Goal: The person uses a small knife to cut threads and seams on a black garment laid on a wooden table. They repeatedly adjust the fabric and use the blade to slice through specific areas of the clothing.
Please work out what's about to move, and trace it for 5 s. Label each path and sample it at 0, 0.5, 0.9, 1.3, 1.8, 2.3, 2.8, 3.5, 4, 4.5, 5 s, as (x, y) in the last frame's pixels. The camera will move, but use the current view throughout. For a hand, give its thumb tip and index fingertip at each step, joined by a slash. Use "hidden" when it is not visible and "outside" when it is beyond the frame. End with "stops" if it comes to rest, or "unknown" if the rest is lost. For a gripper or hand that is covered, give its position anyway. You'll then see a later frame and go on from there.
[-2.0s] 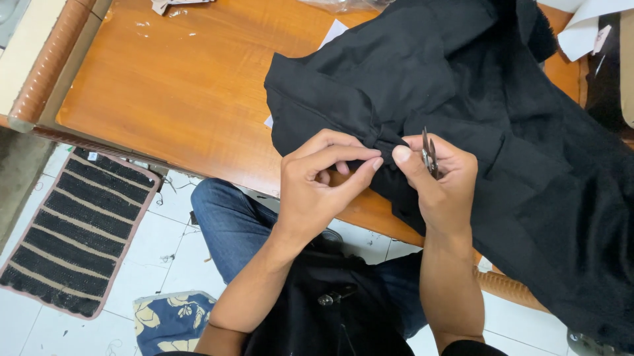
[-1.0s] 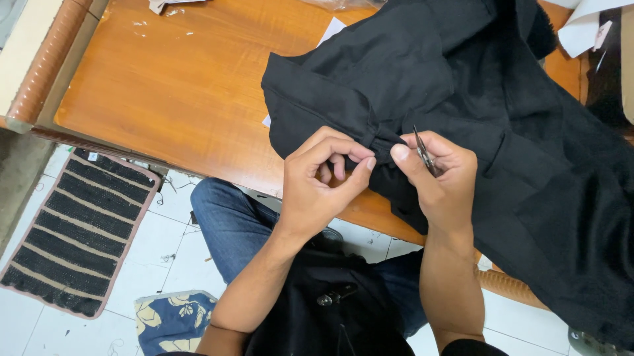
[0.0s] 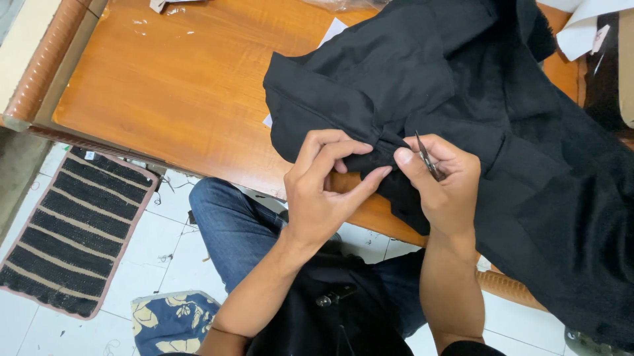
small metal thread snips: (428, 160) (429, 158) (432, 171) (423, 176) (420, 172) (421, 174) (422, 176) (428, 154) (431, 164) (413, 189) (409, 182)
left hand: (382, 165)/(368, 148) (386, 162)/(377, 139) (383, 159)/(374, 138) (383, 162)/(374, 140) (384, 162)/(373, 141) (385, 163)/(374, 143) (384, 163)/(372, 143) (385, 167)/(375, 149) (372, 162)/(373, 155) (363, 160)/(367, 157) (362, 158)/(368, 162)
right hand: (404, 149)/(399, 147) (402, 154)/(394, 147) (416, 164)/(431, 145) (404, 172)/(421, 155) (402, 165)/(417, 152) (403, 164)/(418, 152) (403, 166)/(416, 156) (395, 151)/(402, 154) (400, 164)/(421, 138) (394, 188)/(410, 170) (394, 180)/(409, 165)

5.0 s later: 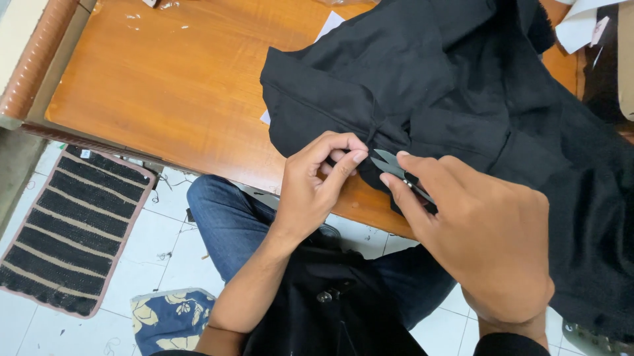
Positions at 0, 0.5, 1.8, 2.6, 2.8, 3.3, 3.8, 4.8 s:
small metal thread snips: (406, 177) (405, 173) (423, 139) (425, 132) (424, 132) (439, 125) (432, 128) (438, 136)
left hand: (359, 153)/(365, 156) (364, 154)/(367, 155) (348, 162)/(353, 148) (378, 151)/(366, 106) (383, 159)/(365, 110) (359, 120)/(367, 90) (340, 138)/(350, 140) (346, 139)/(350, 136)
right hand: (392, 175)/(407, 159) (395, 171)/(407, 162) (402, 137)/(394, 141) (391, 140)/(403, 131) (385, 131)/(406, 137) (378, 136)/(428, 136) (371, 151)/(422, 138) (369, 142)/(423, 148)

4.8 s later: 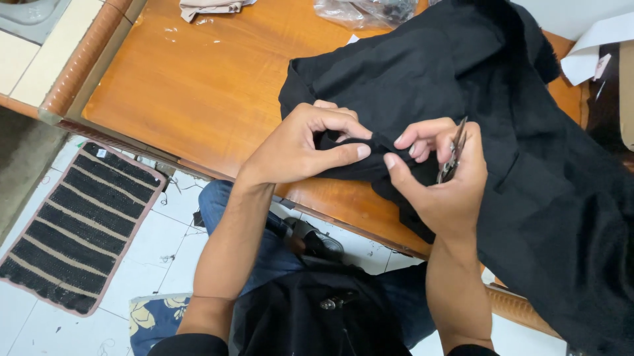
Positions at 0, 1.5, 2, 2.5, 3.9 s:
small metal thread snips: (454, 153) (439, 151) (428, 153) stops
left hand: (370, 151)/(373, 148) (391, 140)/(395, 133) stops
right hand: (389, 155)/(440, 163) (423, 139)/(411, 125) (417, 144)/(407, 135) (416, 143)/(407, 136) (424, 142)/(412, 134)

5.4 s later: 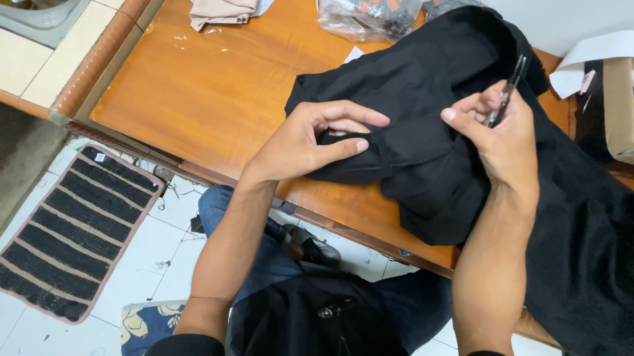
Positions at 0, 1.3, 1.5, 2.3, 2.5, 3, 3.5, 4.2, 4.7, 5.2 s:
black garment: (479, 160) (492, 142) (487, 138) stops
small metal thread snips: (505, 95) (458, 93) (441, 92) (436, 109) (432, 97) (439, 124) (435, 127) (434, 129) (434, 129) (439, 127)
left hand: (367, 145)/(385, 122) (385, 92)/(377, 108) (394, 97)/(389, 114) (396, 100)/(394, 108) (393, 101)/(392, 109) (394, 109)/(397, 123) (395, 116)/(397, 124) stops
right hand: (443, 113)/(490, 113) (432, 92)/(442, 105) (431, 90)/(423, 100) (417, 110)/(408, 108) (439, 93)/(419, 85) (409, 123)/(422, 103) (411, 124)/(418, 112) (411, 125)/(416, 116) (410, 123)/(415, 116) (414, 122)/(420, 113)

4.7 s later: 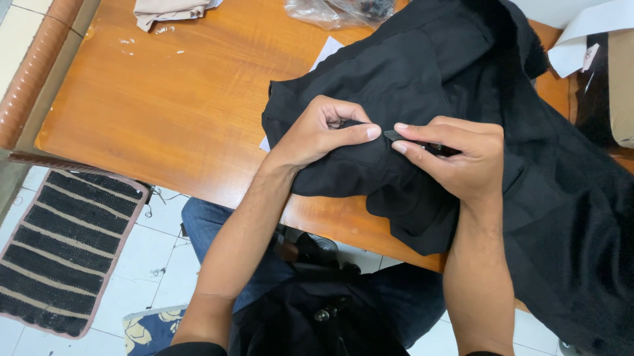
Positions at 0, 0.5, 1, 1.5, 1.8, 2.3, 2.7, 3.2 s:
black garment: (480, 146) (481, 146) (483, 147) (509, 174) (518, 192) (510, 190) (529, 215) (548, 220)
small metal thread snips: (421, 144) (427, 141) (472, 114) (506, 105) (522, 119) (626, 128) (456, 137) outside
left hand: (375, 130)/(378, 135) (375, 129)/(376, 134) (366, 124)/(377, 131) (328, 161)/(350, 129) (321, 160)/(347, 114) (297, 164)/(282, 154) (372, 161)/(368, 148) (330, 131)/(289, 75)
right hand: (394, 138)/(398, 130) (397, 136)/(404, 126) (454, 104)/(455, 89) (466, 98)/(494, 120) (460, 158)/(516, 135) (533, 163)/(602, 143) (426, 124)/(460, 138) outside

